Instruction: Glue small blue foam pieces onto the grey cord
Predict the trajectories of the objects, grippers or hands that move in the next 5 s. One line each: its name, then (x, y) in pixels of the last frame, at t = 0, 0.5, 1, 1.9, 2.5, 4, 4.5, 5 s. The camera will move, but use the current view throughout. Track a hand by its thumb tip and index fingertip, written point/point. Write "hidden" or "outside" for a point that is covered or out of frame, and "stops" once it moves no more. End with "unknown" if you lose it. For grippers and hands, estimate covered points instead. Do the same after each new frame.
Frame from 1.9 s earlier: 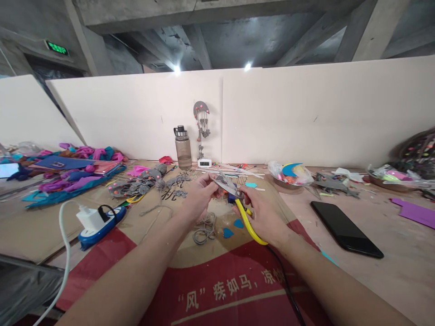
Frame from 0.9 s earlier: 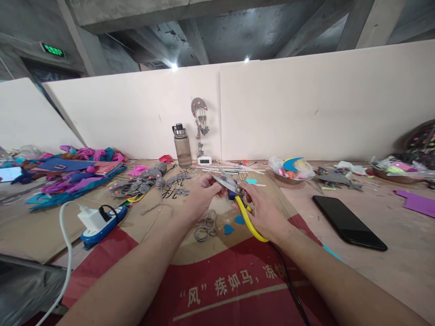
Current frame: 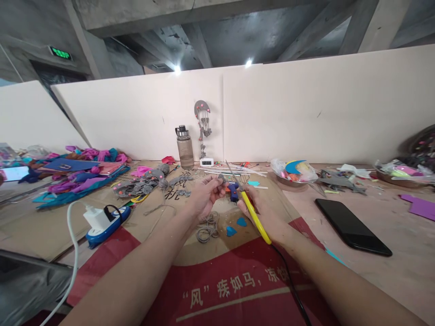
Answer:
scissors with yellow and red handles: (243, 194) (241, 197) (240, 198) (240, 198) (259, 183) (242, 196) stops
small grey felt piece: (222, 181) (222, 183) (222, 185) (224, 184) (227, 181) (229, 188) stops
left hand: (225, 180)/(220, 183) (227, 181)/(220, 185) (227, 186)/(224, 186) (228, 183)/(224, 187) (230, 181)/(224, 186) (232, 183)/(229, 182) (234, 185)/(231, 185) (235, 184)/(232, 184)
right hand: (237, 202)/(236, 191) (236, 205)/(237, 192) (237, 208)/(236, 193) (236, 207)/(235, 194) (245, 193)/(250, 183) (237, 206)/(241, 187) (239, 204)/(242, 188) (241, 203)/(244, 186)

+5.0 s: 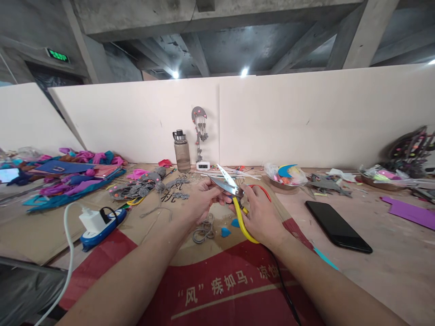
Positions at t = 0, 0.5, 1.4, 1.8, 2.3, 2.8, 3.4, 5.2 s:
scissors with yellow and red handles: (238, 196) (237, 196) (237, 197) (237, 196) (236, 197) (237, 198) (268, 206) (274, 208)
small grey felt piece: (225, 191) (225, 192) (223, 189) (219, 185) (220, 190) (220, 189) (214, 188) (226, 196)
left hand: (229, 187)/(226, 186) (229, 187)/(229, 186) (227, 187)/(228, 188) (222, 184)/(219, 186) (223, 190)/(225, 190) (220, 189)/(221, 192) (215, 187)/(211, 188) (228, 198)/(226, 200)
right hand: (236, 205)/(238, 188) (238, 206)/(239, 188) (235, 204)/(238, 192) (232, 204)/(237, 190) (233, 206)/(235, 194) (234, 203)/(237, 191) (269, 204)/(271, 194) (250, 206)/(249, 208)

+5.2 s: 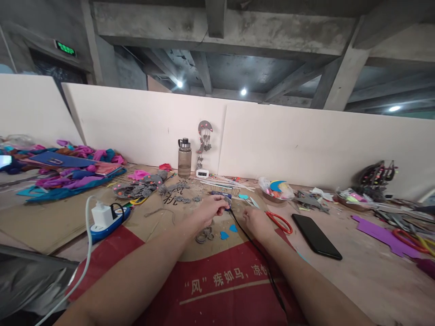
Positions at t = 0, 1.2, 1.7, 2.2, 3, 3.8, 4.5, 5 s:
scissors with yellow and red handles: (268, 215) (268, 215) (268, 215) (268, 215) (268, 215) (261, 213) (240, 202) (240, 205)
small grey felt piece: (228, 202) (227, 201) (229, 201) (228, 203) (236, 205) (230, 196) (223, 189) (224, 194)
left hand: (230, 204)/(227, 206) (229, 204)/(226, 206) (230, 204)/(228, 206) (231, 205)/(228, 208) (237, 206)/(234, 211) (230, 195)/(225, 198) (227, 189)/(222, 192) (229, 194)/(226, 195)

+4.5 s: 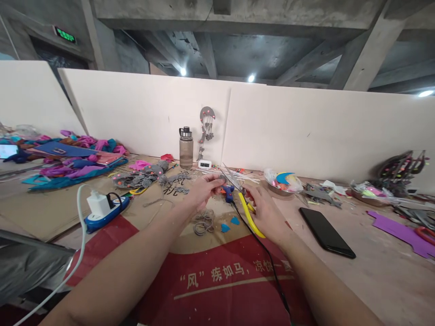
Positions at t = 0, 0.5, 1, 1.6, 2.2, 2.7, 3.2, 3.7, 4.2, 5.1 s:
small grey felt piece: (224, 180) (224, 186) (225, 186) (227, 187) (227, 185) (226, 190) (227, 190) (226, 182) (223, 185) (223, 188)
left hand: (227, 181)/(222, 184) (229, 185)/(226, 187) (232, 188)/(230, 189) (231, 188)/(231, 189) (231, 186)/(228, 189) (231, 191)/(230, 192) (231, 192)/(231, 192) (230, 185)/(226, 187) (227, 184)/(224, 189) (228, 190)/(230, 191)
right hand: (248, 207)/(240, 185) (241, 205)/(240, 192) (239, 205)/(240, 191) (247, 206)/(241, 192) (239, 203)/(240, 190) (238, 206)/(239, 191) (237, 207)/(239, 192) (241, 199)/(244, 190) (238, 204)/(240, 191) (237, 206)/(239, 193)

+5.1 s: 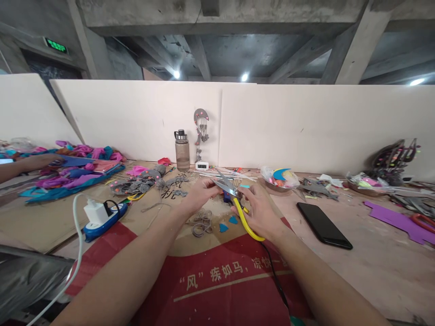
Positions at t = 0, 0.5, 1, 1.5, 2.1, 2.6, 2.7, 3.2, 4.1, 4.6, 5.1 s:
scissors with yellow and red handles: (237, 197) (239, 199) (237, 201) (264, 204) (274, 209) stops
small grey felt piece: (219, 188) (220, 189) (220, 187) (223, 192) (227, 195) (225, 192) (226, 192) (226, 192) (228, 195) (226, 193) (225, 191)
left hand: (223, 190)/(226, 191) (225, 190)/(225, 192) (223, 190)/(222, 192) (225, 197)/(221, 200) (228, 198)/(225, 202) (228, 196)/(225, 200) (228, 196)/(225, 200) (229, 195)/(225, 199) (231, 198)/(227, 203) (230, 195)/(227, 200) (230, 194)/(226, 198)
right hand: (233, 206)/(235, 193) (233, 206)/(235, 193) (233, 206)/(234, 194) (261, 203)/(263, 201) (253, 204)/(251, 207) (251, 203)/(249, 206) (253, 206)/(250, 210) (251, 204)/(249, 207) (251, 204)/(250, 208) (252, 202)/(251, 205) (250, 206)/(249, 209)

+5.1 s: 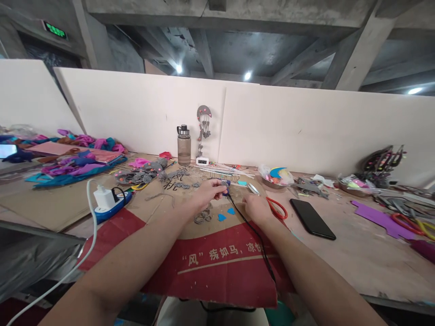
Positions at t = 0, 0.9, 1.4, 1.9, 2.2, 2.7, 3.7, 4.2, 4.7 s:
scissors with yellow and red handles: (266, 200) (261, 198) (259, 198) (250, 192) (240, 186) (240, 188) (240, 191) (244, 186) (241, 189)
small grey felt piece: (226, 185) (225, 180) (226, 179) (220, 171) (223, 173) (224, 179) (226, 182) (224, 175) (226, 183)
left hand: (230, 187)/(226, 191) (229, 184)/(225, 186) (229, 179)/(226, 184) (223, 172)/(220, 176) (226, 174)/(223, 178) (228, 178)/(227, 182) (229, 179)/(227, 184) (227, 177)/(224, 182) (228, 181)/(228, 183)
right hand: (247, 200)/(247, 203) (259, 198)/(263, 195) (261, 202)/(262, 199) unknown

